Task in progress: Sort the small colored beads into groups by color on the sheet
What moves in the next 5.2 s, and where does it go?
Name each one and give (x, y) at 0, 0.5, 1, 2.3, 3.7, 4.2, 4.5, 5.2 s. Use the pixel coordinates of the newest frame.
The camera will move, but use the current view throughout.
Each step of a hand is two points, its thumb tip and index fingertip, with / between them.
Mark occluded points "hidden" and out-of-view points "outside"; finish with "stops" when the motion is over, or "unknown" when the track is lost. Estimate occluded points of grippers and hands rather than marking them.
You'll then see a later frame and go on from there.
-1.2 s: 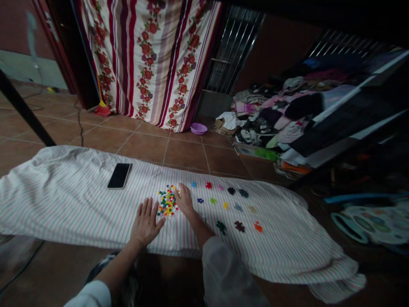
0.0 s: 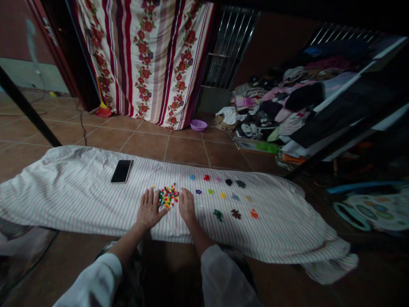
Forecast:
left hand: (167, 209)/(158, 191) (177, 202)/(178, 190) (171, 193)/(174, 193) (169, 196)/(173, 193) (165, 193)/(163, 186) (175, 193)/(172, 188) (169, 190)/(169, 187) (154, 205)/(154, 194)

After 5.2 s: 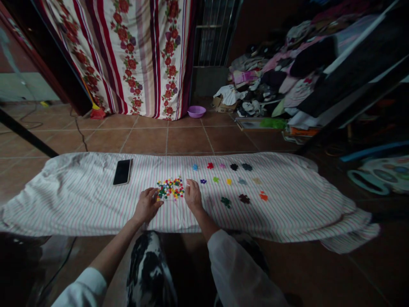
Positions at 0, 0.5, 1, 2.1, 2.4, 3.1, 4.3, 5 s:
left hand: (160, 201)/(158, 190) (166, 189)/(169, 183) (168, 192)/(171, 188) (161, 195)/(165, 188) (163, 194)/(167, 190) (178, 192)/(181, 184) (163, 201)/(165, 190) (157, 200)/(156, 191)

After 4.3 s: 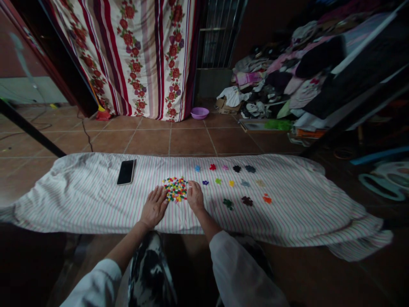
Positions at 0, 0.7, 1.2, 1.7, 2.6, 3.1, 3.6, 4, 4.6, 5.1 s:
dark gray bead: hidden hidden hidden (182, 184) (218, 178) (238, 175) (258, 173) (256, 172) (253, 170) hidden
left hand: (165, 202)/(167, 191) (159, 200)/(158, 191) stops

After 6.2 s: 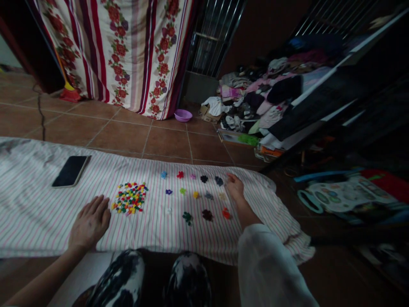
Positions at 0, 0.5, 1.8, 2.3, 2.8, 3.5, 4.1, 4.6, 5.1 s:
left hand: (107, 212)/(109, 200) (105, 212)/(107, 200) (90, 253)/(96, 239) (96, 254)/(102, 231) (117, 243)/(116, 220) (119, 239)/(119, 217) (117, 238)/(117, 218) (117, 239)/(118, 218) (115, 232)/(117, 220)
right hand: (228, 179)/(225, 175) (227, 198)/(223, 194) (144, 232)/(142, 228) (144, 212)/(141, 207) (144, 210)/(142, 209) unknown

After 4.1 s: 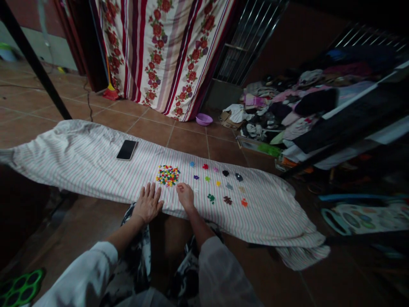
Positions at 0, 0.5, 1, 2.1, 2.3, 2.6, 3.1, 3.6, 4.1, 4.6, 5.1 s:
red bead: (178, 186) (181, 186) (182, 186) hidden hidden (209, 170) (208, 170) hidden hidden hidden hidden

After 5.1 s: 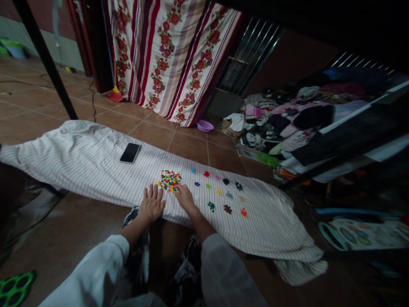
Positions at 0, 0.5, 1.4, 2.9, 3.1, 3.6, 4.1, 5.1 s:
green bead: hidden (175, 188) (179, 189) (193, 187) (197, 186) (214, 196) (212, 201) hidden
right hand: (176, 193)/(173, 189) (176, 192)/(173, 189) (180, 193)/(179, 190) (194, 187)/(194, 187) (199, 186)/(198, 186) (216, 199)/(213, 196) (213, 204)/(208, 200) (206, 195)/(202, 192)

